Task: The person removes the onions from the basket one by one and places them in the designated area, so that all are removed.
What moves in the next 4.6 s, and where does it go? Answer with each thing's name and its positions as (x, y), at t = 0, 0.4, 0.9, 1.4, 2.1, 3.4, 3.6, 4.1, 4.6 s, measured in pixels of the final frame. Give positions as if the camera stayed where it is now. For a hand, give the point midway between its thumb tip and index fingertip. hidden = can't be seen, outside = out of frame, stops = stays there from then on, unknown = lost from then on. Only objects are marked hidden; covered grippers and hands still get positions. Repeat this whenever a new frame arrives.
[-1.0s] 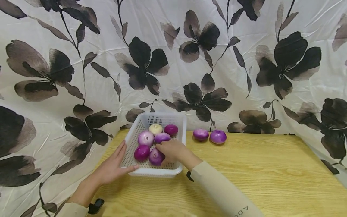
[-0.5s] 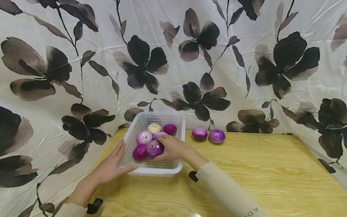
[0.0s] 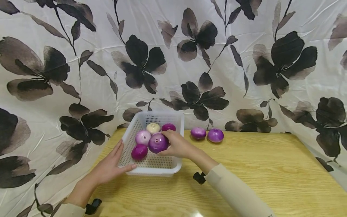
large purple onion with pale patch: (158, 143) (163, 142) (174, 140) (185, 140) (206, 141) (232, 139) (233, 138) stops
right hand: (154, 144) (159, 142) (170, 141) (180, 140) (201, 141) (226, 140) (227, 139) (228, 136) (228, 135)

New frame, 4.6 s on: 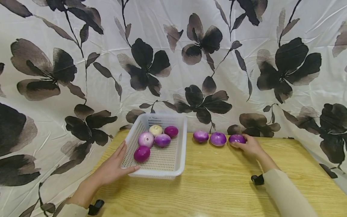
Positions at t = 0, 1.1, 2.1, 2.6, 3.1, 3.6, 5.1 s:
right hand: (231, 138) (234, 137) (237, 141) (223, 144) (213, 146) (204, 147) (175, 149)

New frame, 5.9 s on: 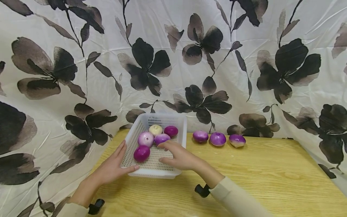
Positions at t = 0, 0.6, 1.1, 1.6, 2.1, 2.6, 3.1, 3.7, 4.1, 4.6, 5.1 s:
dark magenta onion: (142, 153) (142, 153) (142, 153) (141, 153) (141, 153) (139, 157) (141, 158) (144, 151) (149, 149) (158, 149) (172, 150)
right hand: (154, 153) (143, 154) (141, 149) (139, 151) (138, 152) (135, 152) (136, 153) (140, 147) (144, 145) (152, 145) (167, 147)

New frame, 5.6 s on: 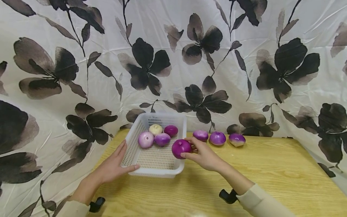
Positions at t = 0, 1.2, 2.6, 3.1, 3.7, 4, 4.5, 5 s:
dark magenta onion: (182, 149) (200, 148) (198, 150) stops
right hand: (177, 146) (196, 145) (195, 147) (197, 146) (197, 142) (195, 139) (178, 136) (168, 134)

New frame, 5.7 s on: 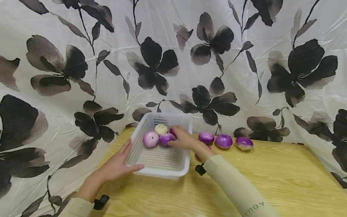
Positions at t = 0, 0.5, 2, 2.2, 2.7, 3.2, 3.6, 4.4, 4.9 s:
flattened violet onion: (168, 140) (167, 140) (165, 143) (165, 143) (166, 144) (167, 144) (166, 141) (177, 140) (189, 143)
right hand: (164, 135) (163, 136) (159, 141) (160, 142) (159, 143) (160, 143) (159, 140) (170, 137) (183, 140)

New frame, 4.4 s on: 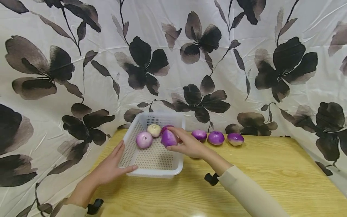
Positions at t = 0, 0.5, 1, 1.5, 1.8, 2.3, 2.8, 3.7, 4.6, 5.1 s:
flattened violet onion: (169, 139) (181, 141) (193, 144) (207, 148) (213, 151) (215, 151) (215, 151) (216, 152) stops
right hand: (163, 137) (175, 139) (187, 142) (201, 146) (207, 149) (210, 148) (210, 148) (212, 150) (214, 151) (219, 149)

